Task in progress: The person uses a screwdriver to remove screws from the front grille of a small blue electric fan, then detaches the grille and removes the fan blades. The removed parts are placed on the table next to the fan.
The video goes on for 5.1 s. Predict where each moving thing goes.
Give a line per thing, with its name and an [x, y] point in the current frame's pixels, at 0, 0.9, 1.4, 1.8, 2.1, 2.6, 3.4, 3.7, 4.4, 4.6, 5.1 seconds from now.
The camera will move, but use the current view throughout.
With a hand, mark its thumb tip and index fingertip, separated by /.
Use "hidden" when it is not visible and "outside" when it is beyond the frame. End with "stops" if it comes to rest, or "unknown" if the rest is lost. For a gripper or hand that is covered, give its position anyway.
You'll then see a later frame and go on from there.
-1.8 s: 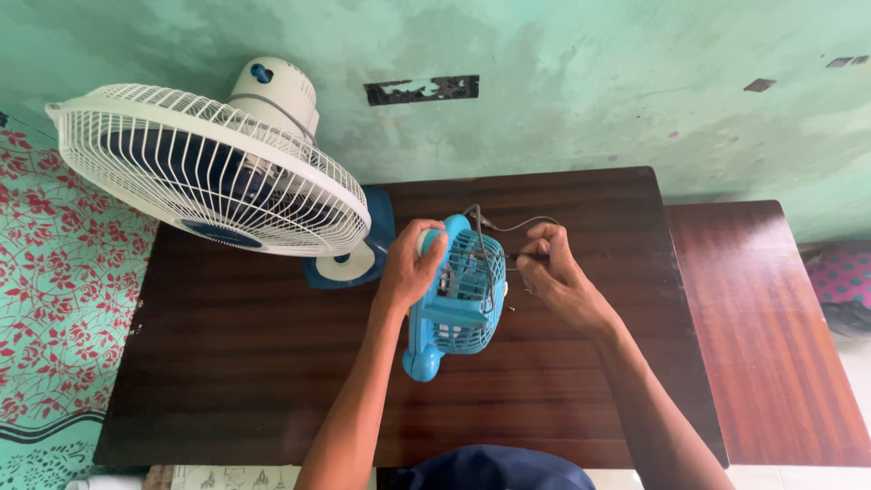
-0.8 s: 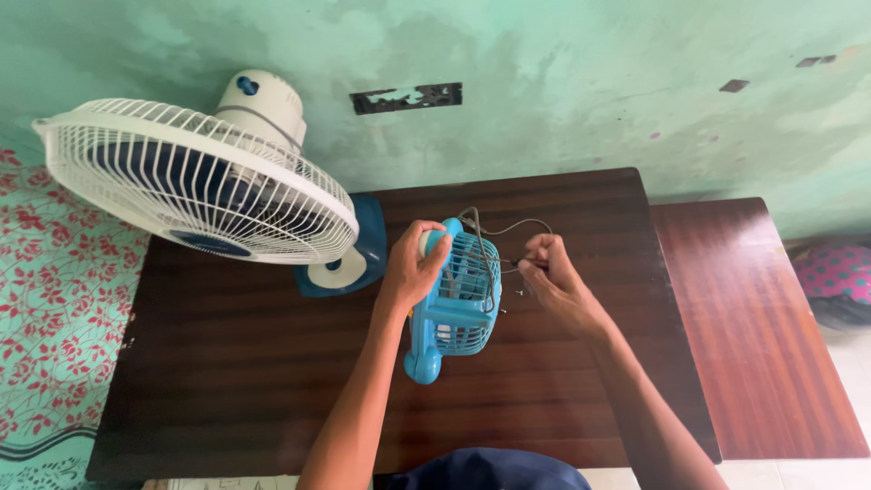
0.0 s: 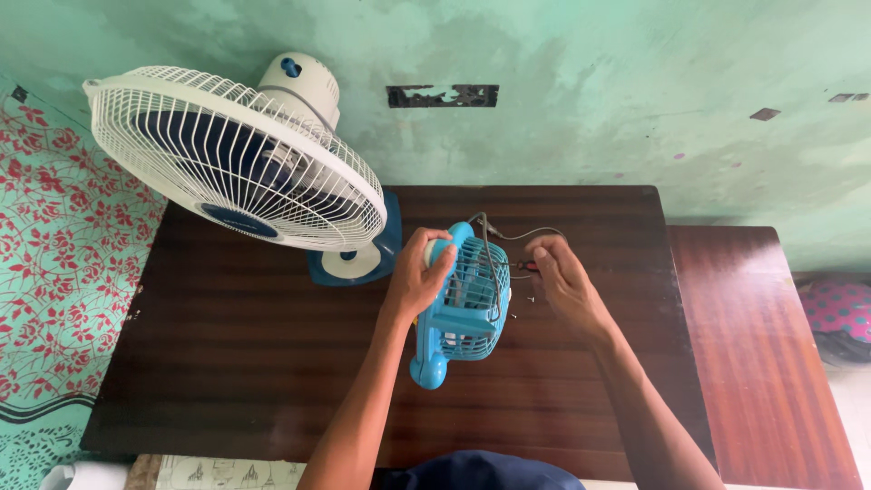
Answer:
small blue cartoon fan: [461, 301] [481, 296] [484, 295] [481, 296] [485, 296] [460, 289] [466, 292] [476, 285] [454, 279] [433, 276] [426, 276]
screwdriver: [524, 265] [551, 270] [557, 272] [552, 272] [557, 268] [539, 273] [567, 298] [607, 285] [581, 307] [554, 303] [533, 289]
white plastic dome cap: [433, 253] [466, 242] [473, 240] [468, 242] [473, 241] [465, 251] [509, 265] [551, 282] [502, 255] [487, 258] [488, 259]
left hand: [453, 248]/[448, 240] [486, 234]/[480, 232] [492, 232]/[487, 230] [488, 233]/[483, 232] [498, 228]/[450, 202] [490, 252]/[460, 224] [534, 274]/[507, 249] [573, 299]/[544, 266] [518, 274]/[497, 239] [504, 275]/[484, 242] [504, 275]/[483, 244]
right hand: [541, 252]/[530, 254] [569, 262]/[558, 262] [571, 267]/[570, 253] [565, 269]/[558, 260] [575, 260]/[567, 255] [557, 262]/[551, 262] [589, 310]/[574, 304] [597, 295]/[588, 289] [561, 315]/[567, 321] [532, 321]/[547, 321] [518, 310]/[539, 304]

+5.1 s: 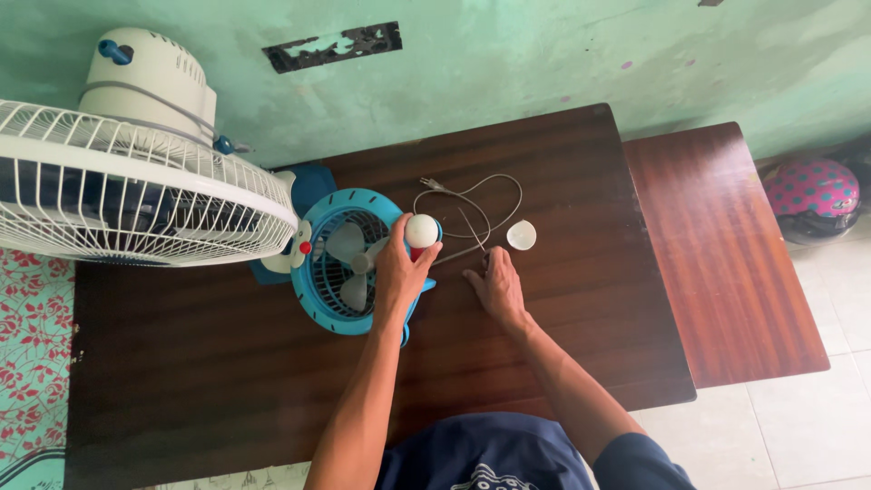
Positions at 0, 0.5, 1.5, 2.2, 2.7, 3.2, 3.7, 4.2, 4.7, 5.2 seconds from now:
small blue cartoon fan: [357, 263] [352, 261] [352, 259] [351, 268] [359, 270] [365, 263] [371, 256] [394, 266] [396, 288] [391, 295]
screwdriver: [482, 248] [519, 237] [486, 237] [437, 241] [429, 261] [576, 191] [570, 200] [473, 226] [459, 224] [460, 229]
white plastic dome cap: [421, 230] [426, 234] [418, 230] [424, 266] [433, 276] [550, 206] [552, 212] stops
white plastic dome cap: [521, 235] [530, 230] [540, 237] stops
left hand: [440, 243]/[412, 214] [443, 249]/[415, 218] [437, 244]/[410, 216] [427, 291]/[401, 234] [434, 301]/[400, 242] [440, 285]/[407, 235] [447, 244]/[403, 207] [411, 229]/[385, 205] [393, 246]/[389, 219] [406, 260]/[398, 241]
right hand: [470, 273]/[490, 262] [507, 245]/[519, 247] [492, 249]/[495, 247] [439, 280]/[427, 249] [433, 297]/[431, 260] [535, 216]/[568, 203] [537, 216]/[569, 211] [439, 256]/[459, 238] [433, 268]/[456, 248] [436, 271]/[454, 255]

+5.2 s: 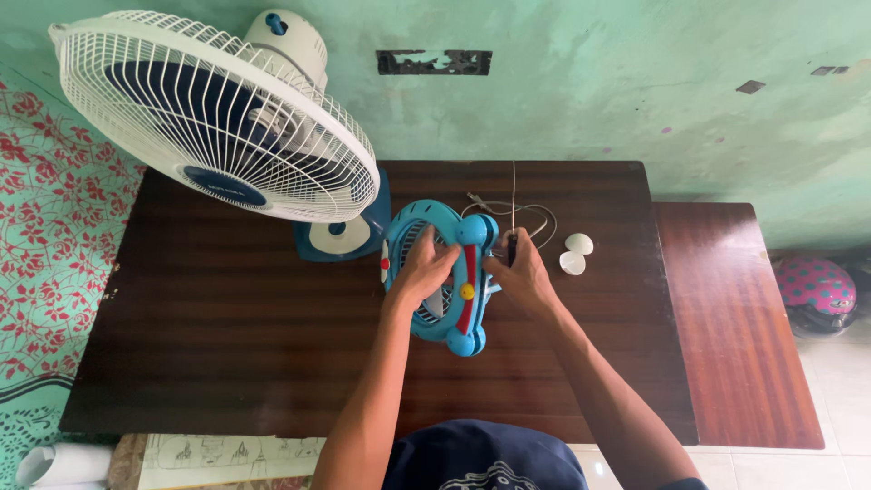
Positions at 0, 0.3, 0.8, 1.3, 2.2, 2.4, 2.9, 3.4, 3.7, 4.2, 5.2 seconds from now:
small blue cartoon fan: [438, 276] [444, 273] [445, 276] [432, 267] [455, 259] [457, 264] [446, 262] [446, 262] [447, 264] [447, 265] [459, 272]
screwdriver: [513, 227] [529, 230] [541, 244] [528, 268] [516, 279] [494, 263] [490, 280] [501, 258] [487, 302] [473, 269] [476, 259]
left hand: [459, 246]/[449, 232] [413, 244]/[409, 232] [399, 276]/[382, 259] [389, 248]/[364, 219] [430, 231]/[412, 195] [428, 238]/[412, 202] [412, 240]/[395, 201] [415, 239]/[397, 199] [418, 240]/[400, 199] [415, 239]/[400, 197] [428, 254]/[420, 203]
right hand: [485, 260]/[502, 250] [507, 260]/[516, 252] [516, 270]/[524, 261] [513, 283]/[515, 279] [525, 290]/[516, 285] [499, 276]/[496, 268] [500, 288]/[495, 286] [506, 271]/[504, 260] [489, 304]/[484, 299] [475, 273]/[471, 263] [480, 262]/[478, 263]

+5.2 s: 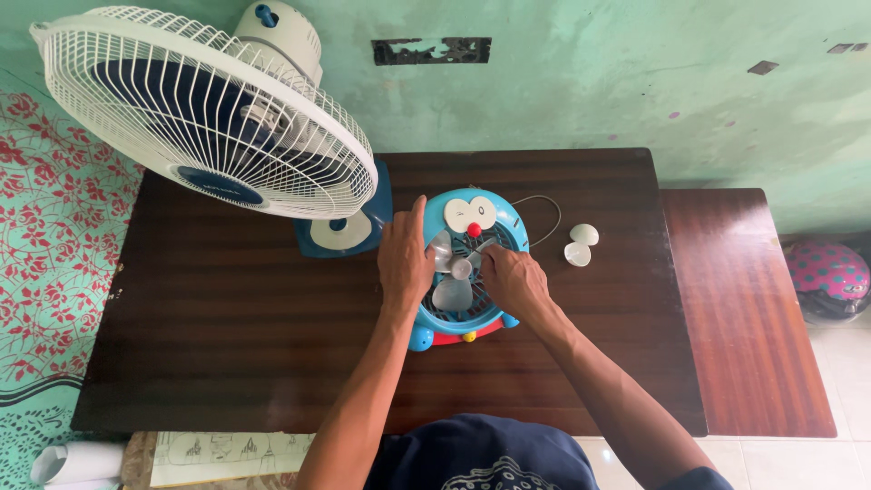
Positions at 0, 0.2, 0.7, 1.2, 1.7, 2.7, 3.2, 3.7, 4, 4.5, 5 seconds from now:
small blue cartoon fan: [463, 267] [464, 266] [463, 268] [466, 276] [452, 281] [449, 278] [442, 281] [438, 279] [440, 279] [435, 284] [432, 287]
screwdriver: [480, 253] [481, 253] [478, 254] [472, 268] [471, 269] [467, 253] [455, 257] [451, 253] [456, 252] [447, 264] [447, 269]
left hand: [431, 249]/[421, 197] [432, 249]/[422, 195] [440, 248]/[428, 206] [447, 252]/[430, 208] [430, 260]/[414, 222] [421, 253]/[408, 206] [410, 252]/[394, 212] [412, 249]/[391, 211] [412, 253]/[394, 213] [411, 261]/[391, 218] [402, 264]/[380, 221]
right hand: [484, 257]/[483, 257] [487, 258]/[484, 257] [477, 251]/[478, 262] [488, 262]/[491, 258] [469, 257]/[463, 263] [469, 254]/[474, 262] [466, 255]/[471, 254] [454, 245]/[450, 254] [458, 250]/[456, 255] [459, 274]/[456, 263] [450, 268]/[446, 275]

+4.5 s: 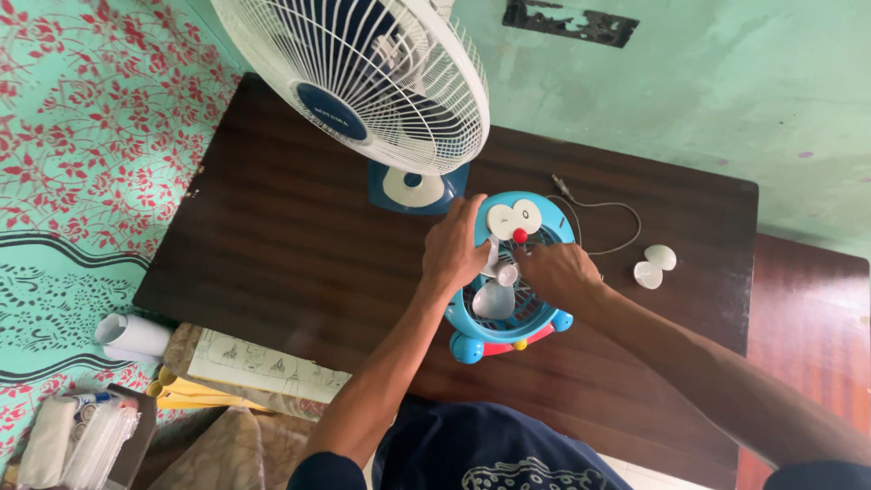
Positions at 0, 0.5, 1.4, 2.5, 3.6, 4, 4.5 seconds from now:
small blue cartoon fan: [508, 272] [505, 274] [525, 252] [524, 256] [519, 264] [516, 262] [513, 256]
screwdriver: [520, 256] [518, 262] [536, 236] [531, 238] [523, 253] [501, 251] [525, 238]
left hand: [489, 243]/[483, 195] [480, 243]/[473, 195] [504, 230]/[499, 179] [503, 231]/[489, 186] [498, 239]/[511, 183] [493, 233]/[503, 181] [490, 257]/[501, 175]
right hand: [530, 270]/[529, 257] [522, 261]/[514, 266] [541, 230]/[543, 245] [535, 243]/[531, 248] [521, 253]/[510, 256] [519, 262]/[521, 260] [526, 241]/[519, 253]

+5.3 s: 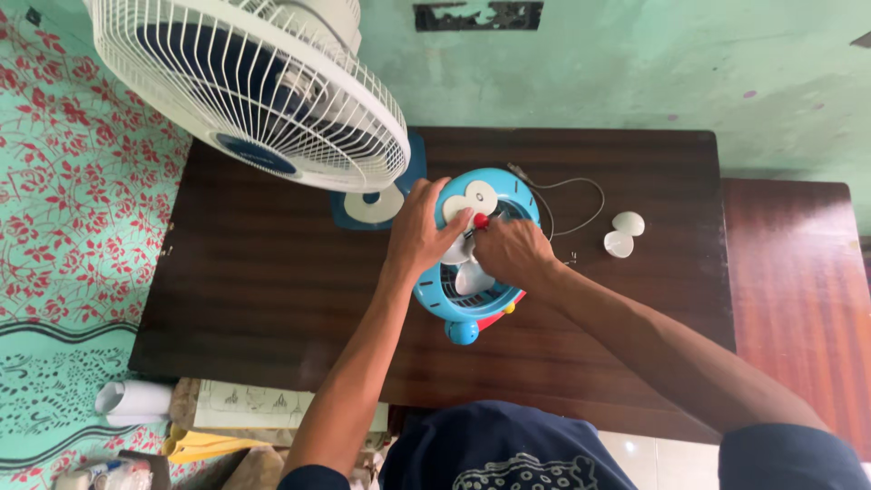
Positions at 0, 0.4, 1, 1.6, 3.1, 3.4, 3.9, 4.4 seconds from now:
screwdriver: [475, 231] [490, 231] [482, 235] [480, 233] [492, 221] [493, 236] [486, 239] [482, 238]
left hand: [471, 213]/[448, 181] [451, 223]/[426, 192] [449, 215]/[422, 191] [450, 219]/[425, 192] [466, 215]/[444, 187] [460, 210]/[438, 183] [458, 209]/[443, 175] [458, 211]/[441, 176]
right hand: [490, 252]/[496, 253] [489, 230]/[492, 215] [482, 243]/[474, 215] [484, 235]/[491, 219] [488, 223]/[496, 203] [498, 237]/[502, 212] [490, 240]/[494, 226] [483, 236]/[485, 214]

